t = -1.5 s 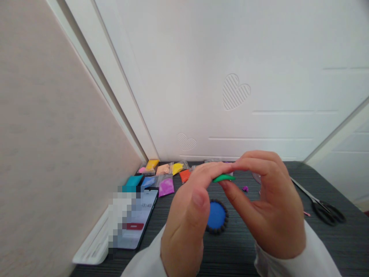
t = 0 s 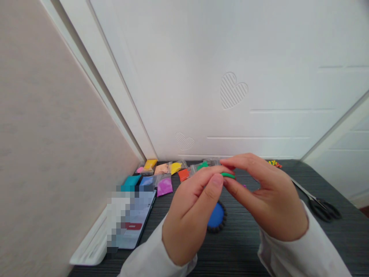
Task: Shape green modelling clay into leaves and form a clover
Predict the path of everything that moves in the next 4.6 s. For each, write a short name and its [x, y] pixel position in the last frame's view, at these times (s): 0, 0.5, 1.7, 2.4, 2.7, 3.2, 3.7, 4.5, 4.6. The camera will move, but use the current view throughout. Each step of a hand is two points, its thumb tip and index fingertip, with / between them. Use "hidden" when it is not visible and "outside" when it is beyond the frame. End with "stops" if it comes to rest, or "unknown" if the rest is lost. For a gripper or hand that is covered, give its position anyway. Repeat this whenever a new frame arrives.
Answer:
green clay leaf: [227, 175] [226, 174] [225, 173] [227, 180] [225, 181] [225, 176] [219, 174] [227, 174] [227, 174]
left hand: [221, 177]/[235, 166] [218, 177]/[234, 168] [215, 170]/[230, 168] [217, 182]/[237, 176] [214, 181]/[238, 178] [211, 175]/[235, 174] [209, 167]/[226, 169] [215, 187]/[224, 168] [214, 188]/[225, 170]
right hand: [226, 181]/[221, 165] [225, 177]/[222, 162] [225, 179]/[223, 158] [224, 186]/[220, 167] [223, 185]/[221, 165] [223, 180]/[222, 161] [223, 186]/[225, 157] [236, 175]/[232, 179] [235, 176]/[230, 180]

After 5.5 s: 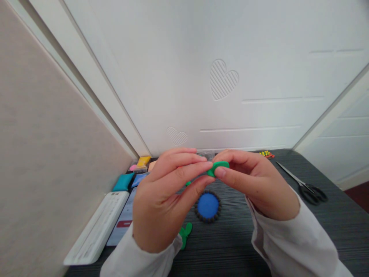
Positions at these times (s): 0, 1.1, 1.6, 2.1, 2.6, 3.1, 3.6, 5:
green clay leaf: [218, 168] [217, 166] [218, 163] [216, 162] [211, 163] [210, 162] [212, 162] [206, 164]
left hand: [204, 182]/[215, 168] [201, 178]/[210, 170] [203, 178]/[210, 169] [204, 179]/[212, 169] [199, 176]/[202, 163] [201, 175]/[208, 162] [201, 172]/[207, 162] [196, 170]/[195, 160]
right hand: [216, 172]/[212, 175] [221, 168]/[214, 167] [218, 169]/[217, 166] [219, 167]/[219, 162] [220, 166]/[214, 160] [215, 169]/[209, 160] [216, 168]/[208, 160] [211, 183]/[207, 168]

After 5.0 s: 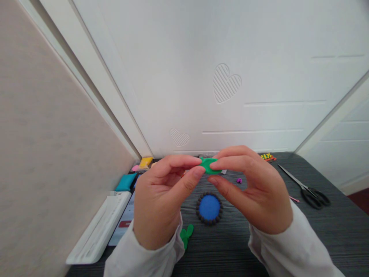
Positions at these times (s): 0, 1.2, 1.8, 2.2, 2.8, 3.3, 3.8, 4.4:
green clay leaf: [210, 166] [214, 172] [210, 174] [208, 175] [208, 177] [210, 174] [219, 169] [215, 176]
left hand: [200, 171]/[200, 162] [203, 174]/[204, 166] [200, 171]/[202, 164] [198, 170]/[200, 163] [198, 168]/[201, 163] [196, 175]/[194, 166] [208, 183]/[208, 170] [198, 191]/[199, 174]
right hand: [214, 184]/[211, 170] [215, 185]/[213, 174] [214, 184]/[210, 179] [213, 187]/[211, 181] [213, 187]/[209, 181] [215, 197]/[220, 154] [226, 172]/[224, 160] [221, 192]/[218, 167]

